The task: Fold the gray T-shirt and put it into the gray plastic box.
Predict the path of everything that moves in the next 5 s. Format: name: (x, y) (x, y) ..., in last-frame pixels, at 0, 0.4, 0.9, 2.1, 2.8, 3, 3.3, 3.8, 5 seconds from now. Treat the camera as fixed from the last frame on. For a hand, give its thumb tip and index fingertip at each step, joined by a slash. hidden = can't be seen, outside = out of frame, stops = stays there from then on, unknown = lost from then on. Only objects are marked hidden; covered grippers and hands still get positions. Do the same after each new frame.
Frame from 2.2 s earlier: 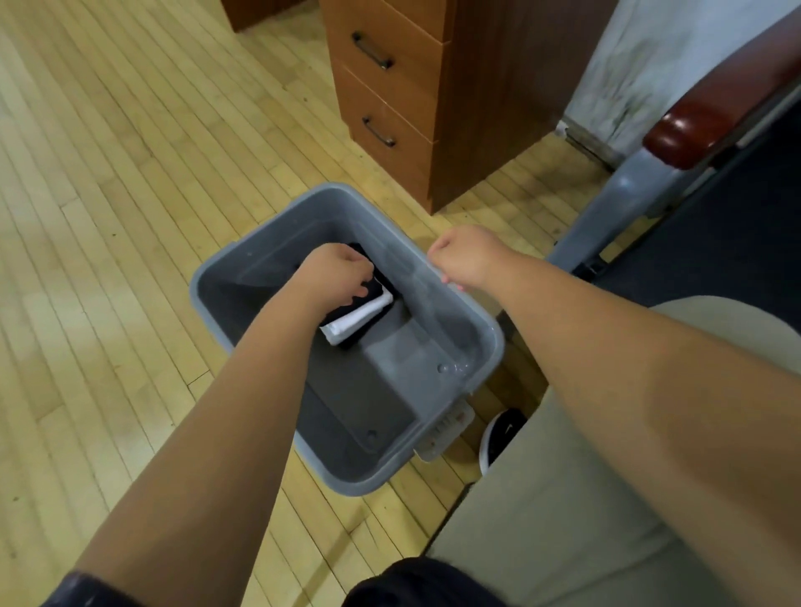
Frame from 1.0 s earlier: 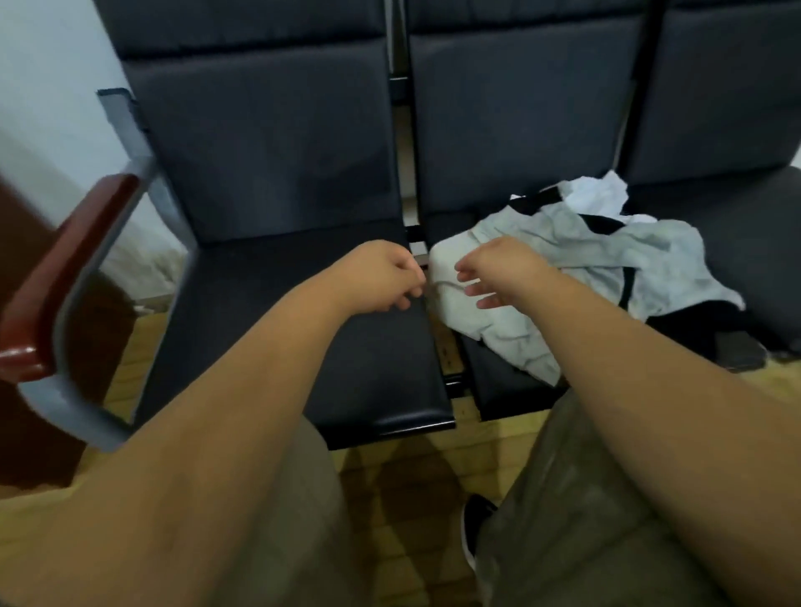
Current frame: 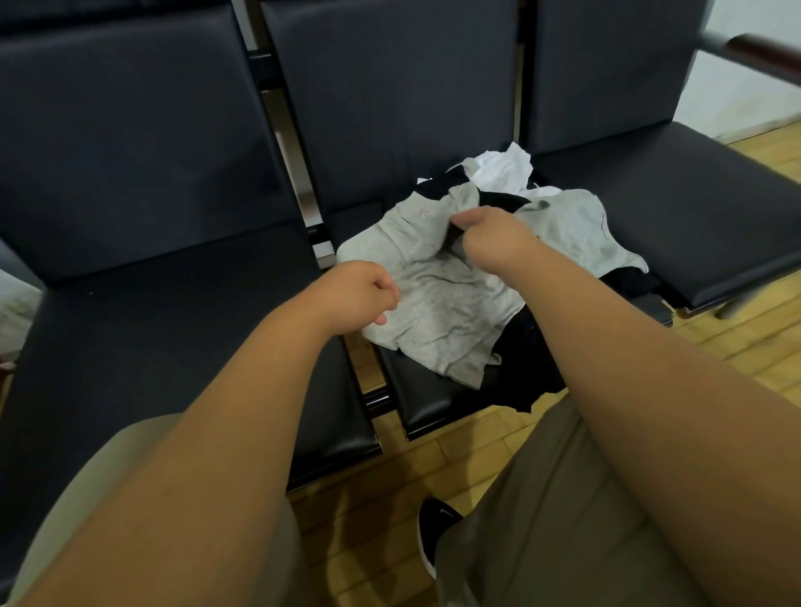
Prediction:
gray sleeveless T-shirt: (436, 282) (419, 303) (291, 295) (181, 376) (172, 383) (173, 379) (183, 373) (190, 363) (163, 342)
left hand: (393, 296)/(403, 301) (368, 251)/(364, 225) (211, 202)/(231, 196) (144, 410)/(135, 411) (71, 309)/(109, 304) (72, 306)/(114, 298) (50, 259)/(138, 294) (128, 311)/(157, 304) (54, 298)/(82, 316)
right hand: (471, 240)/(450, 230) (385, 230)/(351, 213) (290, 286)/(285, 212) (100, 278)/(110, 281) (99, 357)/(32, 293) (91, 329)/(54, 315) (83, 277)/(120, 297) (123, 236)/(156, 263) (169, 256)/(157, 255)

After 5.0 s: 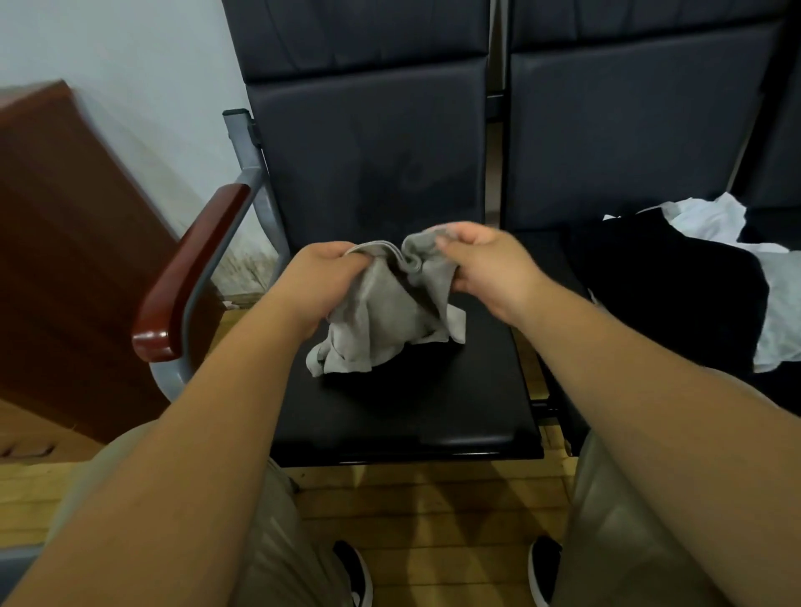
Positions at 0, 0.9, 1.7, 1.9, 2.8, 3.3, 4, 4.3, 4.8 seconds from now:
gray sleeveless T-shirt: (388, 307) (398, 290) (415, 470) (418, 440) (392, 409) (388, 364) (396, 379) (398, 384) (395, 388)
left hand: (370, 254)/(378, 270) (345, 259)/(334, 279) (378, 436)/(386, 441) (373, 382)/(380, 384) (251, 303)/(249, 315) (225, 224)/(232, 231) (300, 274)/(284, 279) (291, 283)/(284, 285) (343, 340)/(336, 313)
right hand: (441, 240)/(428, 238) (456, 219)/(447, 227) (437, 401)/(430, 405) (439, 378)/(439, 379) (530, 248)/(523, 251) (535, 204)/(516, 206) (484, 263)/(480, 266) (480, 265)/(479, 269) (426, 323)/(432, 297)

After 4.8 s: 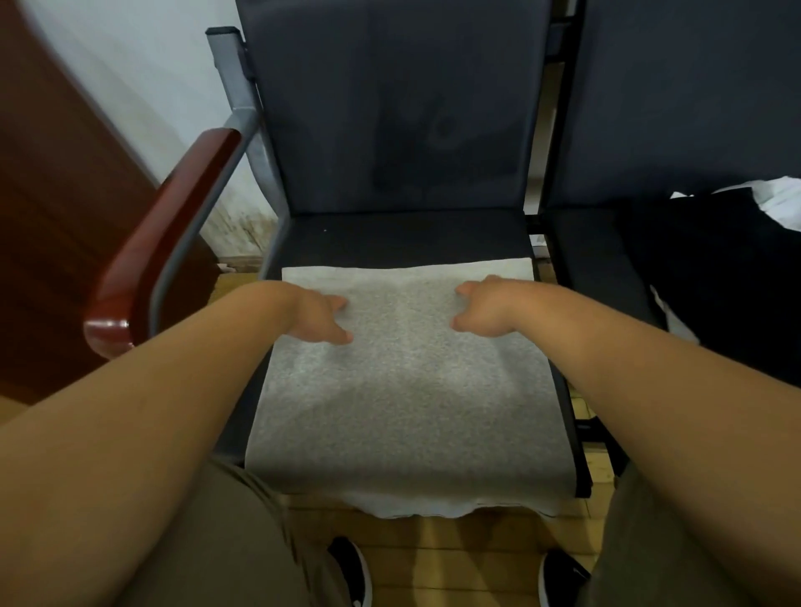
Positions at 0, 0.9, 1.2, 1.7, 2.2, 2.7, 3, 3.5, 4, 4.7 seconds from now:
gray sleeveless T-shirt: (409, 390) (407, 374) (406, 374) (404, 364) (405, 360) (402, 364) (402, 364) (402, 364) (402, 364) (403, 376)
left hand: (351, 334)/(343, 297) (352, 303)/(337, 263) (369, 351)/(359, 287) (368, 338)/(360, 273) (364, 327)/(350, 267) (361, 351)/(340, 309) (344, 426)/(338, 416) (302, 515)/(303, 506) (324, 538)/(324, 536) (331, 532)/(334, 530)
right hand: (454, 320)/(460, 286) (440, 301)/(453, 261) (423, 338)/(439, 287) (419, 320)/(434, 270) (423, 313)/(440, 265) (445, 344)/(466, 325) (486, 366)/(492, 380) (462, 576)/(486, 520) (462, 549)/(464, 504) (451, 542)/(463, 535)

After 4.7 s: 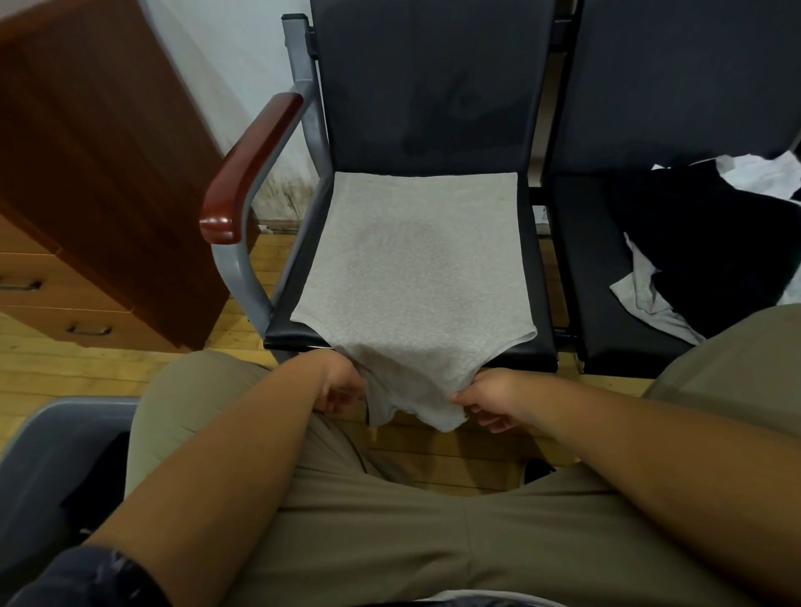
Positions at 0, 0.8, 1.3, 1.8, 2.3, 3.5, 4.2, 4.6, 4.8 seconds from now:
gray sleeveless T-shirt: (419, 294) (417, 295) (420, 259) (419, 256) (420, 234) (420, 245) stops
left hand: (360, 392)/(361, 393) (359, 350)/(343, 357) (379, 282)/(370, 282) (364, 288)/(358, 293) (366, 177)/(363, 178) (363, 232)/(355, 231) (319, 254)/(312, 243) (330, 237)/(323, 231) (368, 256)/(375, 253)
right hand: (450, 397)/(459, 400) (468, 360)/(473, 363) (467, 279)/(471, 288) (470, 292)/(471, 292) (474, 176)/(473, 180) (489, 237)/(497, 241) (501, 246)/(509, 234) (495, 240)/(491, 228) (460, 258)/(464, 260)

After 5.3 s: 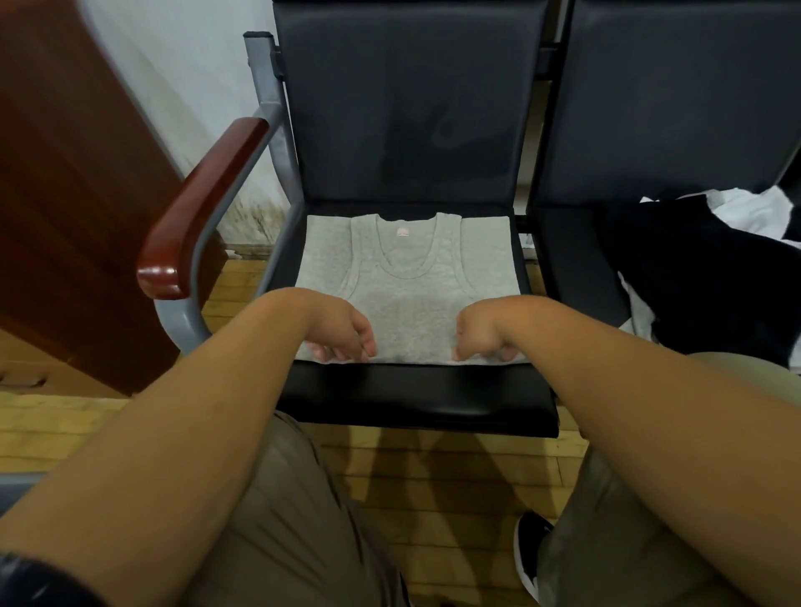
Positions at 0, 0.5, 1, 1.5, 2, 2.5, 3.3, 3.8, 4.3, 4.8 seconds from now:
gray sleeveless T-shirt: (407, 293) (407, 293) (407, 293) (398, 302) (427, 297) (446, 294) (447, 283) (447, 287) (439, 282) (400, 285)
left hand: (356, 361)/(370, 358) (286, 338)/(265, 326) (286, 333)/(279, 336) (295, 342)/(289, 342) (336, 324)/(342, 321) (428, 327)/(407, 338) (503, 326)/(513, 326) (521, 354)/(529, 350) (497, 323)/(504, 312) (393, 325)/(405, 308)
right hand: (458, 353)/(473, 346) (388, 291)/(398, 302) (315, 250)/(321, 260) (305, 238)/(296, 224) (351, 184)/(362, 201) (414, 218)/(407, 220) (516, 232)/(510, 216) (506, 235)/(495, 224) (496, 207)/(477, 195) (414, 193)/(392, 180)

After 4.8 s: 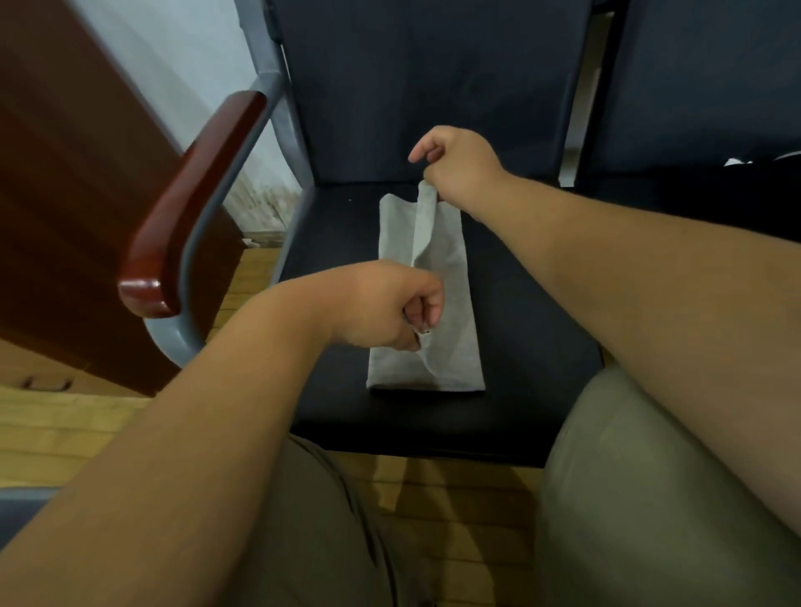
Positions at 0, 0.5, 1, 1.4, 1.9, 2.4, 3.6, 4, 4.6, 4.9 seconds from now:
gray sleeveless T-shirt: (425, 294) (413, 297) (413, 297) (419, 298) (419, 277) (423, 330) (426, 337) (428, 336) (425, 330) (399, 297)
left hand: (418, 346)/(432, 326) (385, 372)/(383, 362) (395, 380)/(408, 351) (403, 398)/(402, 369) (407, 340)/(402, 312) (394, 370)/(399, 371) (391, 303)/(379, 297) (401, 309)/(380, 280) (395, 302)/(389, 264) (369, 284)/(362, 248)
right hand: (441, 173)/(412, 159) (415, 200)/(386, 203) (464, 328)/(442, 330) (462, 384)/(445, 359) (448, 334)/(451, 327) (468, 365)/(480, 357) (451, 301)/(447, 299) (438, 309)/(446, 279) (442, 299)/(437, 265) (432, 288)/(425, 262)

